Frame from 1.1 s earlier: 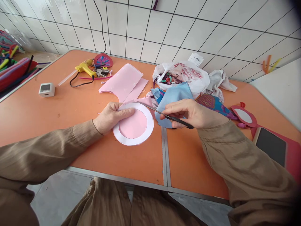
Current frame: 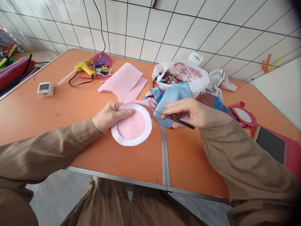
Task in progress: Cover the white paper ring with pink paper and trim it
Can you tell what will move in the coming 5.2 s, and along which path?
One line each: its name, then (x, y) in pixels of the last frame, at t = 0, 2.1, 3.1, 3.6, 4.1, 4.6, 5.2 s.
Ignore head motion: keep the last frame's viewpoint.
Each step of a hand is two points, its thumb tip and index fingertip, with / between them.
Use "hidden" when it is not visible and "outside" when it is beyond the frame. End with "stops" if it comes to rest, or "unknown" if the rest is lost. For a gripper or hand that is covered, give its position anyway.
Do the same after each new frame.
white paper ring with pink paper backing: (131, 124) (130, 117) (135, 127) (143, 112) (143, 112) (140, 114) (138, 117)
black-handled scissors: (168, 117) (144, 132) (147, 137) stops
left hand: (138, 112)/(132, 119) (135, 103)/(131, 109) (142, 116)/(137, 121) (134, 103)/(134, 117) (137, 111)/(136, 114) (135, 107)/(135, 113) (136, 106)/(136, 114)
right hand: (168, 126)/(162, 122) (148, 126)/(150, 132) (145, 115)/(159, 126) (154, 105)/(163, 117) (155, 105)/(163, 118) (153, 107)/(162, 120) (150, 110)/(159, 123)

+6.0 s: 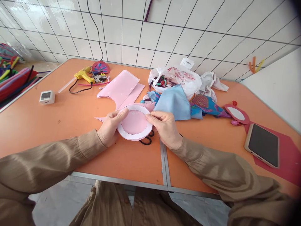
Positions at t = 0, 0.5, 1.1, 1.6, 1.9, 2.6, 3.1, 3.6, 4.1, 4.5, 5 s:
white paper ring with pink paper backing: (135, 122) (134, 123) (134, 125) (138, 117) (138, 116) (141, 114) (140, 114) (134, 124) (133, 127) (133, 128) (132, 130)
left hand: (131, 110)/(135, 114) (132, 108)/(133, 116) (133, 110)/(133, 116) (142, 127)/(140, 125) (142, 128)/(136, 129) (132, 123)/(140, 127) (126, 119)/(126, 89) (133, 112)/(134, 115) (135, 114)/(134, 121) (136, 114)/(133, 122) (136, 116)/(134, 122)
right hand: (146, 115)/(155, 126) (145, 115)/(155, 127) (144, 117)/(154, 128) (150, 111)/(157, 123) (150, 110)/(158, 123) (151, 109)/(157, 119) (152, 109)/(162, 121) (145, 116)/(156, 128) (143, 119)/(156, 129) (143, 119)/(155, 130) (142, 121)/(155, 131)

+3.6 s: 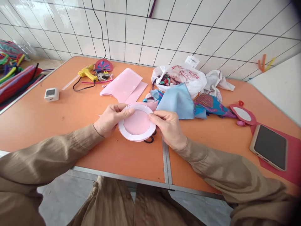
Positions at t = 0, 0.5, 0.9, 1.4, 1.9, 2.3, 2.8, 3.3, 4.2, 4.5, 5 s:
white paper ring with pink paper backing: (137, 122) (136, 125) (135, 126) (134, 127) (134, 127) (133, 126) (129, 121) (129, 121) (127, 117) (127, 118) (128, 120)
black-handled scissors: (149, 139) (149, 139) (149, 139) (149, 139) (149, 139) (149, 139) (148, 136) (148, 141) (182, 119) (168, 118) (167, 119)
left hand: (136, 109)/(136, 113) (137, 111)/(136, 119) (138, 112)/(135, 119) (138, 114)/(136, 120) (137, 114)/(134, 122) (136, 113)/(134, 121) (133, 108)/(130, 114) (132, 106)/(129, 114) (129, 103)/(127, 110) (130, 104)/(127, 110) (131, 106)/(128, 112)
right hand: (148, 114)/(158, 126) (146, 117)/(158, 127) (145, 117)/(157, 128) (144, 119)/(157, 129) (144, 118)/(156, 130) (147, 116)/(152, 129) (147, 137)/(146, 133) (155, 139)/(146, 138) (178, 119)/(170, 121) (173, 127)/(159, 122) (176, 126)/(160, 126)

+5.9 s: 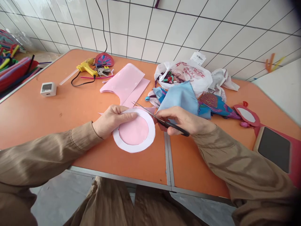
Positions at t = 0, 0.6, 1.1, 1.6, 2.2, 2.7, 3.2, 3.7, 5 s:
right hand: (167, 135)/(156, 128) (164, 134)/(156, 128) (163, 133)/(155, 127) (160, 134)/(154, 127) stops

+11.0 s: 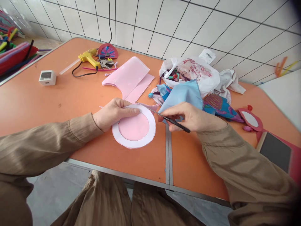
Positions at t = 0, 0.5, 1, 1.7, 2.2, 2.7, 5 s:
white paper ring with pink paper backing: (134, 126) (134, 126) (133, 127) (132, 128) (133, 131) (133, 133) (131, 135)
left hand: (144, 113)/(140, 118) (144, 112)/(141, 118) (143, 114)/(141, 117) (143, 116)/(136, 121) (145, 119)/(142, 122) (145, 121)/(142, 124) (144, 124)/(139, 128)
right hand: (165, 130)/(160, 123) (164, 130)/(160, 124) (165, 131)/(161, 124) (167, 133)/(162, 126) (167, 135)/(161, 129) (165, 136)/(159, 130) unknown

